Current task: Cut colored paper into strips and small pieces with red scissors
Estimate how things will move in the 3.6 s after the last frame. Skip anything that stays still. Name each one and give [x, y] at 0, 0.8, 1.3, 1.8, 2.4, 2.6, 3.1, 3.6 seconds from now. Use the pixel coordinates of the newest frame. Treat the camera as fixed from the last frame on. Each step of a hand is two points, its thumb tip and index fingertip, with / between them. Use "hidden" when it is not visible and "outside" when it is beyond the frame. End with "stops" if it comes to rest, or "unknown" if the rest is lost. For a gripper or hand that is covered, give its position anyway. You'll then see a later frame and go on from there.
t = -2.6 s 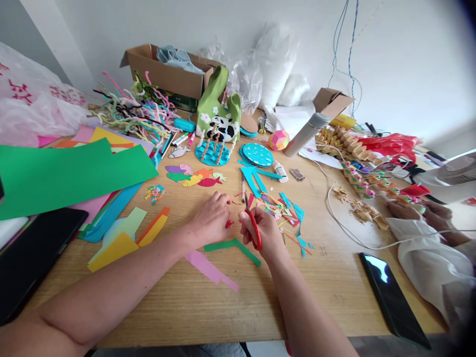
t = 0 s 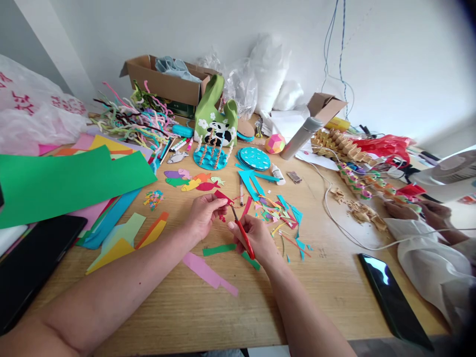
left hand: [229, 201]/[226, 202] [233, 207]/[231, 208] [236, 210]/[234, 213] stops

